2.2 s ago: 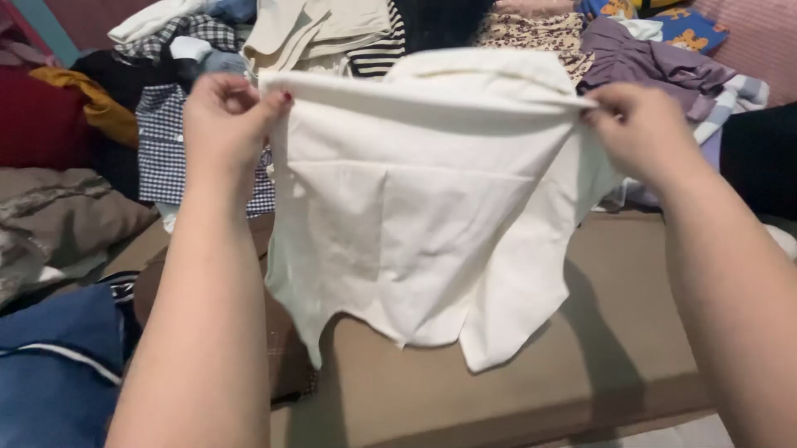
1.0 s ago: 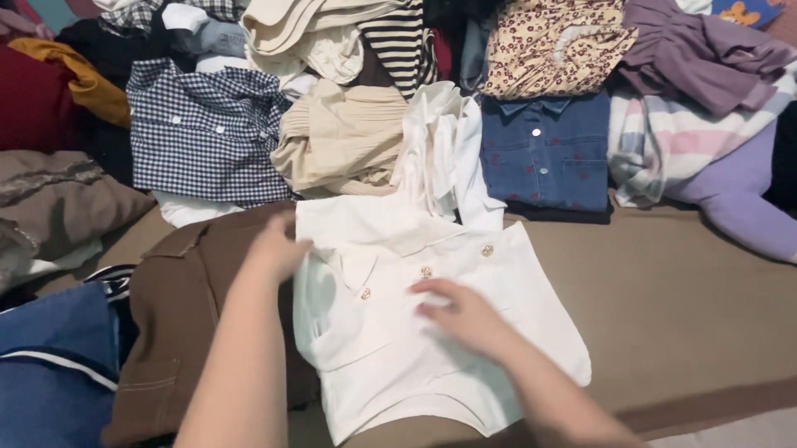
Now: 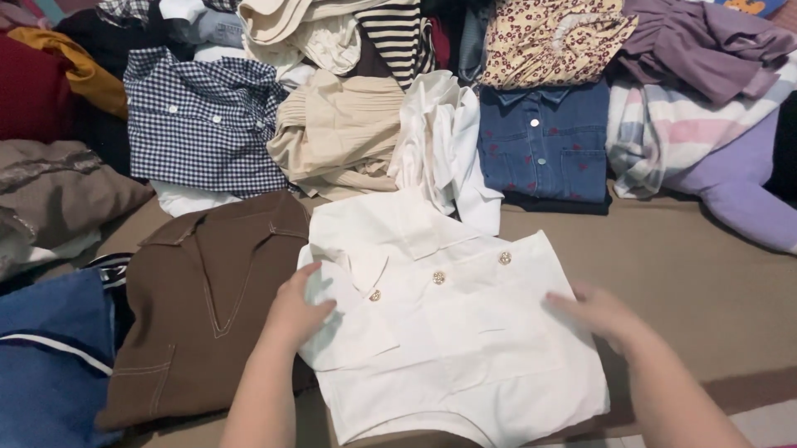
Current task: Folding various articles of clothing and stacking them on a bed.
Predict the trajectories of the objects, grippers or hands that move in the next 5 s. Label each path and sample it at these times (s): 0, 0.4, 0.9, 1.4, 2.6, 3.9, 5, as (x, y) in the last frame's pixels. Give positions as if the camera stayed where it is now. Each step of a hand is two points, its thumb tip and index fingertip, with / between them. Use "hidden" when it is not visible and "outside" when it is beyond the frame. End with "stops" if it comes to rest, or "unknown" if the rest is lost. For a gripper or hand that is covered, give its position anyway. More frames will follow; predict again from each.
white collared shirt with gold buttons: (442, 321) (436, 321) (443, 312) (455, 322) (450, 310) (457, 306) (461, 290)
left hand: (331, 310)/(316, 262) (316, 274)/(319, 248) (328, 272)/(311, 234) (306, 339)/(319, 286) (336, 265)/(349, 245) (340, 247)/(338, 247) (336, 232)/(337, 241)
right hand: (547, 306)/(553, 302) (523, 268)/(528, 225) (539, 273)/(551, 247) (576, 358)/(571, 305) (527, 228)/(554, 221) (523, 222)/(523, 235) (575, 156)/(562, 163)

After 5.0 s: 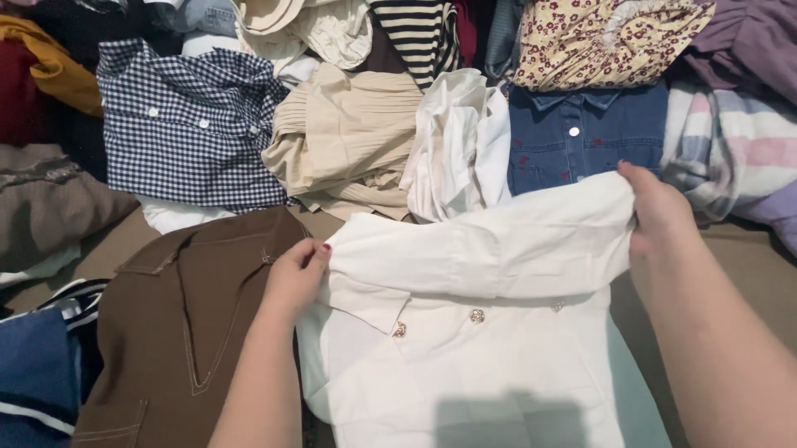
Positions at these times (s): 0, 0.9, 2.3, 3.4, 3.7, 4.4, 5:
white collared shirt with gold buttons: (476, 324) (476, 310) (456, 316) (481, 288) (456, 314) (456, 324) (461, 342)
left hand: (330, 250)/(331, 258) (331, 216)/(329, 211) (304, 240)/(308, 226) (296, 310)/(272, 282) (310, 396)/(291, 374) (345, 371)/(318, 358) (305, 365)/(318, 351)
right hand: (621, 165)/(603, 171) (622, 139)/(612, 147) (618, 244)/(606, 180) (685, 260)/(658, 224) (645, 354)/(624, 330) (600, 335)/(616, 305) (658, 350)/(658, 329)

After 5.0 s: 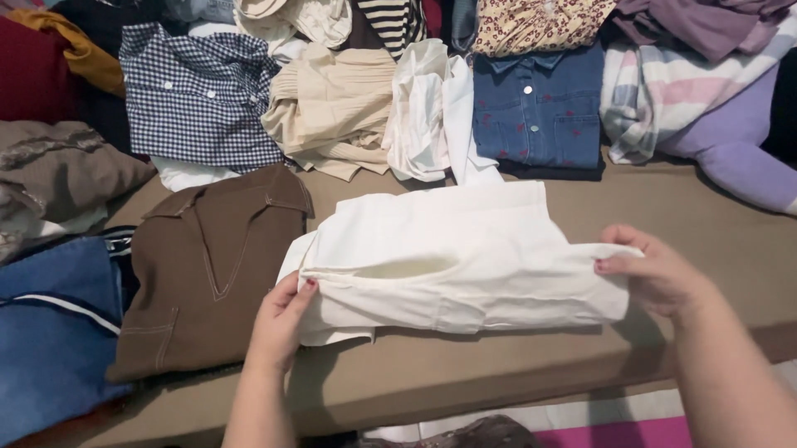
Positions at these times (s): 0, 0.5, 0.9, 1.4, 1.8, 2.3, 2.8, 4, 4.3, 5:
white collared shirt with gold buttons: (442, 264) (442, 270) (438, 276) (440, 287) (440, 291) (445, 289) (455, 297) (450, 266) (450, 272) (448, 277)
left hand: (314, 283)/(325, 276) (314, 291)/(320, 290) (330, 308)/(340, 294) (357, 313)/(352, 287) (383, 331)/(365, 292) (398, 294)/(381, 257) (376, 244)/(366, 214) (352, 195)/(353, 188) (346, 193)/(352, 189) (328, 251)/(328, 243)
right hand: (605, 265)/(606, 250) (601, 274)/(586, 272) (569, 317)/(549, 262) (543, 286)/(545, 250) (530, 311)/(535, 276) (480, 296)/(477, 258) (530, 217)/(551, 194) (547, 168)/(547, 159) (527, 194)/(523, 194) (576, 214)/(575, 205)

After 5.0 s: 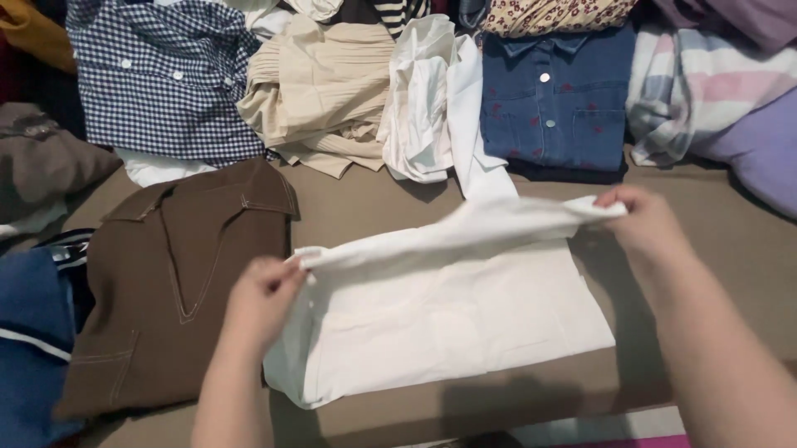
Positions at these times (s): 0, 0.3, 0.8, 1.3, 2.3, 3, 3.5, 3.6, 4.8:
white collared shirt with gold buttons: (442, 296) (438, 304) (441, 306) (448, 312) (431, 305) (439, 305) (439, 300) (439, 299) (391, 307)
left hand: (299, 267)/(299, 256) (315, 322)/(322, 308) (336, 300)/(310, 255) (333, 259)/(323, 222) (401, 291)/(378, 247) (382, 313)/(364, 273) (382, 309)/(368, 278) (381, 303)/(376, 276) (368, 276)/(386, 269)
right hand: (593, 220)/(592, 210) (591, 273)/(575, 264) (565, 268)/(560, 223) (538, 216)/(541, 194) (463, 280)/(464, 236) (530, 271)/(546, 235) (563, 281)/(581, 276) (563, 280)/(571, 268) (417, 293)/(407, 243)

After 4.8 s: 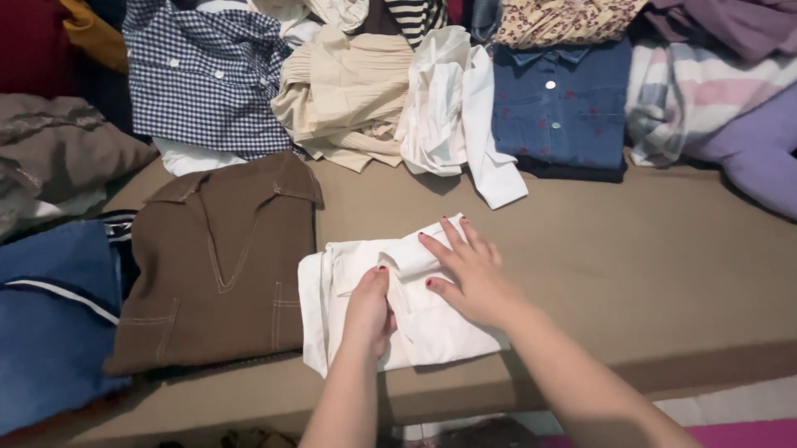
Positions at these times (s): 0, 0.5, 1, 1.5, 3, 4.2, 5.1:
white collared shirt with gold buttons: (405, 299) (412, 312) (411, 321) (408, 315) (427, 269) (428, 279) (353, 225)
left hand: (385, 270)/(401, 265) (413, 316)/(383, 261) (416, 292)/(368, 240) (412, 278)/(389, 251) (382, 307)/(355, 276) (368, 291)/(338, 285) (257, 243)/(249, 195)
right hand: (430, 286)/(422, 240) (442, 237)/(446, 229) (424, 235)/(427, 226) (449, 238)/(459, 252) (477, 286)/(483, 244) (484, 287)/(500, 267) (404, 241)/(382, 172)

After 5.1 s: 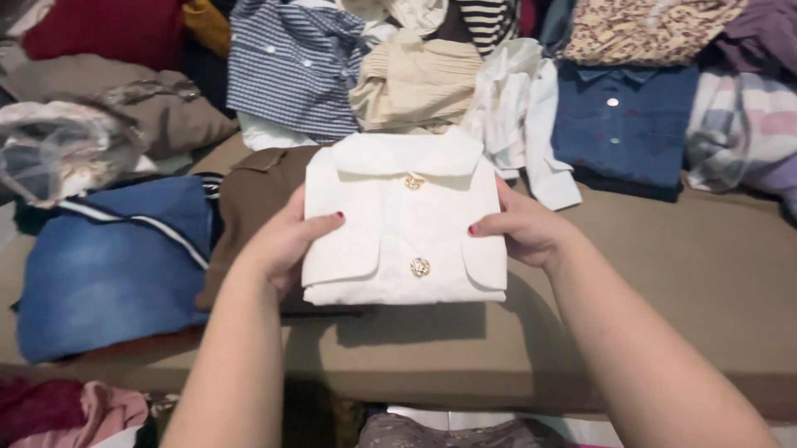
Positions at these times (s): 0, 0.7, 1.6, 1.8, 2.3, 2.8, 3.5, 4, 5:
white collared shirt with gold buttons: (406, 224) (328, 243) (328, 236) (323, 238) (255, 245) stops
blue denim shirt with red pattern: (621, 126) (621, 126) (621, 126) (621, 126) (621, 126) (621, 126) (627, 154) (610, 190) (486, 302)
left hand: (343, 220)/(336, 178) (227, 249)/(222, 205) (226, 256)/(227, 212) (237, 219)/(225, 183) (371, 155)/(373, 140) (522, 156)/(523, 149) (583, 188)/(561, 186) (540, 219)/(542, 227) (415, 312)/(418, 312)
right hand: (474, 236)/(456, 171) (353, 250)/(352, 191) (360, 255)/(371, 199) (388, 227)/(394, 193) (578, 159)/(579, 141) (731, 187)/(727, 172) (687, 208)/(682, 206) (655, 263)/(653, 262) (536, 293)/(549, 276)

